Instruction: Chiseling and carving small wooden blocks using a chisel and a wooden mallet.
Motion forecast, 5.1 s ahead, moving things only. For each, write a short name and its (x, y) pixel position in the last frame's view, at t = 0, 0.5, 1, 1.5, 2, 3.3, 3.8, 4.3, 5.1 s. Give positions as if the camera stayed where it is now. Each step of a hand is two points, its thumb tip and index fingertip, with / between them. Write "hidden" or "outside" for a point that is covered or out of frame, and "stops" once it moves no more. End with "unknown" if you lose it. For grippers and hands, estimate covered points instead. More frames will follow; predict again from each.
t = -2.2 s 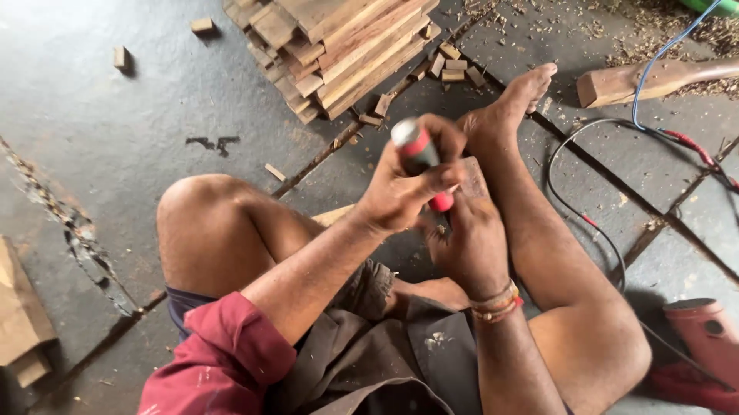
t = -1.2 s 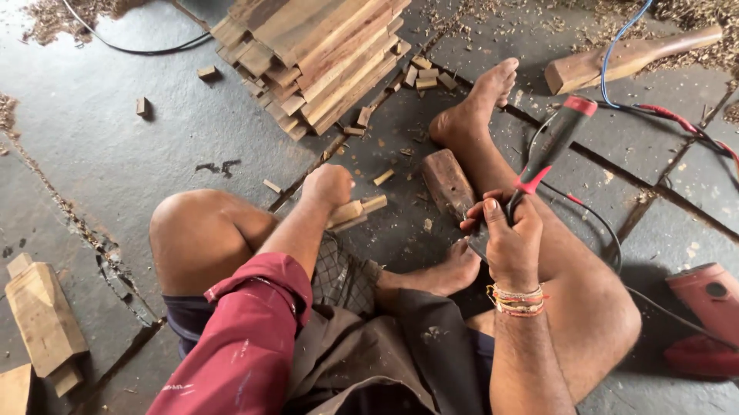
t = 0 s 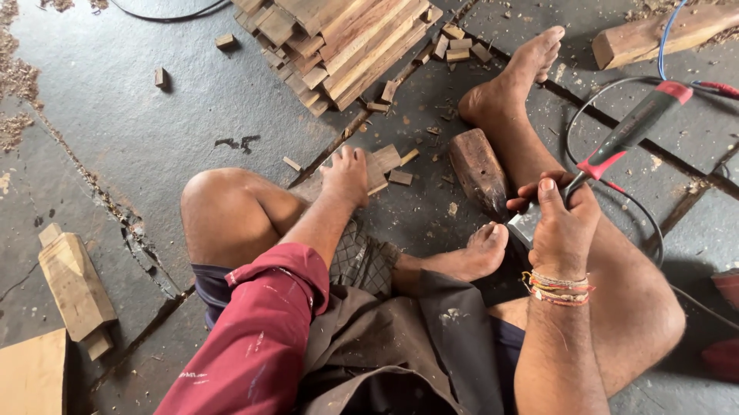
chisel with red and black handle: (605, 157) (601, 165) (592, 164) (581, 160) (479, 159) (226, 47) (161, 65) (222, 95) (376, 115)
wooden mallet: (480, 174) (480, 174) (480, 174) (480, 174) (480, 174) (480, 174) (480, 174) (480, 174) (495, 177)
wooden block with tenon end: (360, 175) (369, 182) (382, 190) (369, 189) (362, 200) (337, 198) (322, 180) (305, 168) (286, 162)
left hand: (370, 207)/(355, 151) (366, 197)/(366, 177) (383, 208)/(372, 170) (372, 193)/(369, 164) (366, 212)/(357, 178) (261, 47)/(238, 34) (206, 60)/(200, 59) (157, 108)/(171, 111) (397, 131)/(390, 118)
right hand: (546, 179)/(541, 179) (544, 185)/(539, 185) (538, 184)/(534, 184) (527, 184)/(522, 185) (451, 199)/(446, 197) (350, 220)/(363, 171) (345, 211)/(372, 159) (350, 205)/(357, 176) (489, 218)/(514, 211)

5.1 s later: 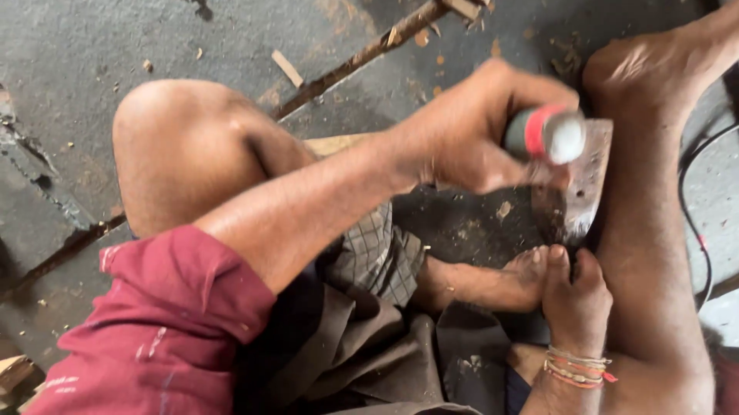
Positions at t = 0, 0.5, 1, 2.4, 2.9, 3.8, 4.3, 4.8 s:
chisel with red and black handle: (533, 135) (519, 114) (530, 131) (505, 143) (502, 134) (497, 117) (494, 142) (497, 132)
wooden mallet: (574, 184) (578, 169) (590, 164) outside (595, 141) (643, 216) (681, 233) (676, 225)
left hand: (559, 184)/(561, 159) (557, 172)/(540, 139) (563, 180)/(563, 141) (517, 171)/(520, 156) (498, 169)/(502, 159) (527, 148)/(507, 144) (517, 176)/(508, 166) (516, 173)/(509, 166)
right hand: (556, 248)/(585, 246) (564, 231)/(567, 256) (572, 218)/(566, 237) (668, 54)/outside (613, 174)/(674, 154) (510, 289)/(525, 291) (530, 284)/(544, 286) (527, 282)/(539, 281)

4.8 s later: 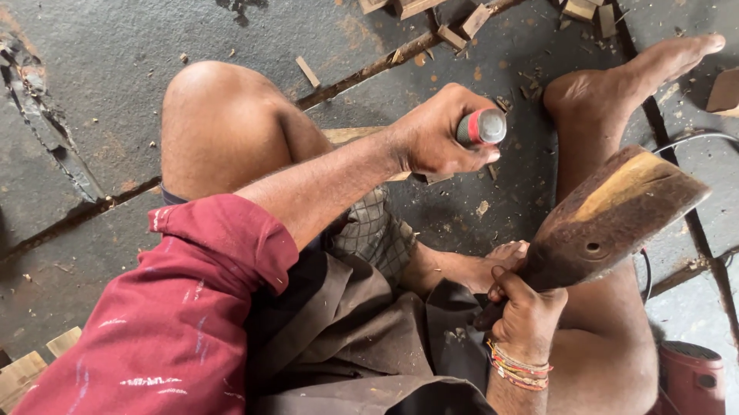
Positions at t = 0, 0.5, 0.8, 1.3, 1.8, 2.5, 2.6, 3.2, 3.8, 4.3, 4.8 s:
chisel with red and black handle: (478, 128) (483, 142) (480, 144) (480, 141) (476, 144) (452, 143) (459, 163) (487, 106) (477, 150) (474, 157) (476, 147)
wooden mallet: (612, 219) (620, 219) (649, 237) (698, 340) (705, 272) (542, 162) (551, 186) (605, 223) (580, 214) (576, 213) (626, 218)
left hand: (493, 162)/(487, 156) (492, 170)/(495, 162) (491, 170)/(492, 162) (491, 168)/(489, 161) (478, 168)/(481, 162) (471, 171)/(472, 163) (475, 178)/(477, 170) (506, 141)/(498, 136) (487, 176)/(493, 164) (483, 182)/(490, 169) (488, 173)/(490, 165)
right hand: (498, 269)/(509, 267) (502, 267)/(514, 266) (520, 270)/(532, 273) (597, 61)/(689, 56) (576, 148)/(644, 133) (557, 212)/(590, 202) (546, 258)/(565, 248) (503, 269)/(515, 264) (495, 266)/(506, 266) (494, 266)/(503, 270) (515, 266)/(550, 252)

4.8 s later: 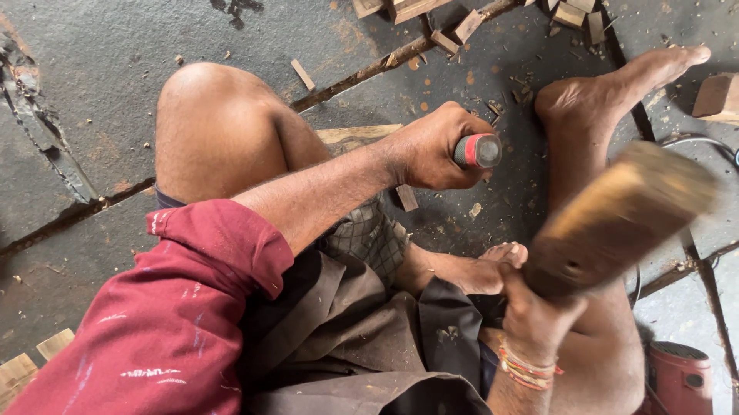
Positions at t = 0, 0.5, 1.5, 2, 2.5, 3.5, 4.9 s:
chisel with red and black handle: (471, 151) (463, 155) (492, 158) (535, 140) (535, 154) hidden (580, 209)
wooden mallet: (618, 221) (580, 176) (541, 200) (638, 231) (669, 315) (490, 186) (505, 185)
wooden block with tenon end: (358, 138) (358, 138) (358, 138) (358, 138) (358, 138) (358, 138) (401, 170)
left hand: (483, 177)/(484, 169) (474, 175)/(475, 171) (503, 176)/(507, 162) (527, 163)/(524, 156) (527, 180)/(526, 167) (491, 182)/(488, 170) (391, 189)/(386, 136)
right hand: (510, 269)/(544, 254) (578, 171)/(651, 157) (505, 262)/(524, 247) (539, 262)/(559, 267) (638, 287)/(658, 296) (539, 249)/(559, 238) (530, 231)/(526, 229)

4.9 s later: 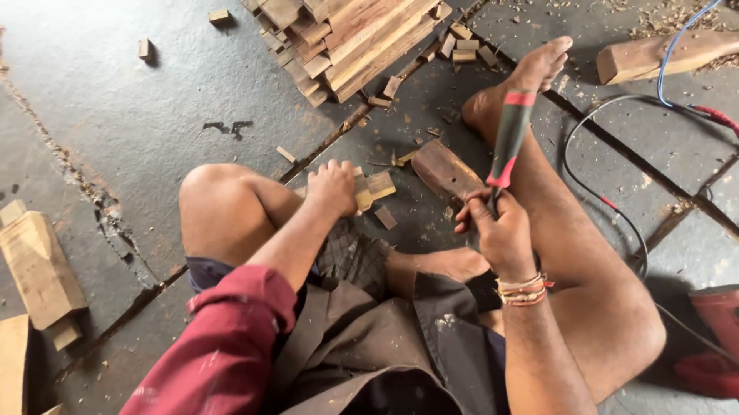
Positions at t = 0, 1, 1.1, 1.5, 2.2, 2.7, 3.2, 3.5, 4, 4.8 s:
chisel with red and black handle: (502, 167) (381, 138) (339, 111) (372, 137) (376, 152) stops
wooden mallet: (448, 175) (448, 175) (448, 175) (448, 175) (453, 171) (452, 175) (625, 210) (612, 199) (587, 178) (522, 132)
wooden block with tenon end: (360, 193) (342, 203) stops
left hand: (361, 212)/(344, 171) (406, 154)/(401, 138) (376, 124)/(360, 118) (399, 151)/(382, 151) (400, 165)/(388, 165) (398, 164)/(390, 158) (396, 166)/(393, 157) (398, 166)/(393, 158) (394, 170)/(384, 165) (391, 165)/(374, 164)
right hand: (470, 201)/(467, 201) (373, 201)/(384, 183) (360, 218)/(367, 181) (466, 193)/(495, 177) (471, 200)/(491, 206) (462, 205)/(475, 219) (451, 99)/(506, 68) (454, 62)/(509, 66) (469, 194)/(509, 172) (481, 206)/(488, 207)

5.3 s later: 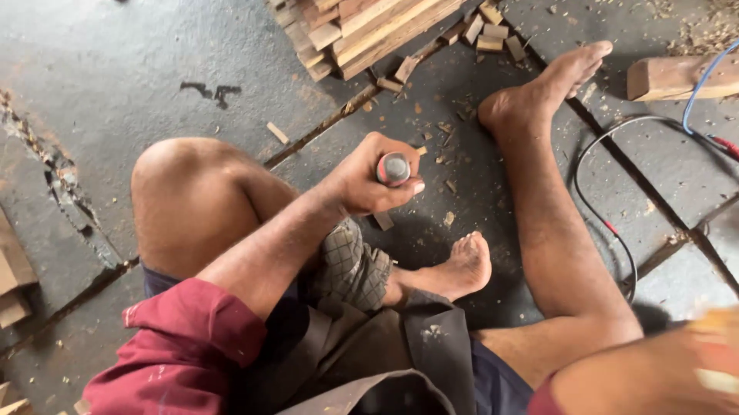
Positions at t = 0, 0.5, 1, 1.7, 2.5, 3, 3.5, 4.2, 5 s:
chisel with red and black handle: (391, 171) (390, 168) (388, 172) (395, 185) (488, 154) (487, 150) (461, 154) (458, 154) (452, 154)
wooden mallet: (532, 171) (494, 168) (701, 189) (615, 178) (667, 205) (579, 168) (524, 176) (457, 192) (507, 168)
left hand: (418, 186)/(398, 186) (410, 182)/(408, 183) (415, 188)/(401, 186) (424, 192)/(408, 184) (483, 174)/(482, 158) (478, 172)/(478, 157) (454, 175)/(457, 160) (425, 194)/(425, 185) (439, 168)/(442, 146)
right hand: (569, 55)/(589, 65) (526, 221)/(545, 207) (530, 213)/(528, 198) (518, 237)/(543, 227) (553, 232)/(571, 238) (528, 235)/(536, 241) (501, 243)/(512, 229) (491, 228)/(510, 218) (442, 207)/(442, 194)

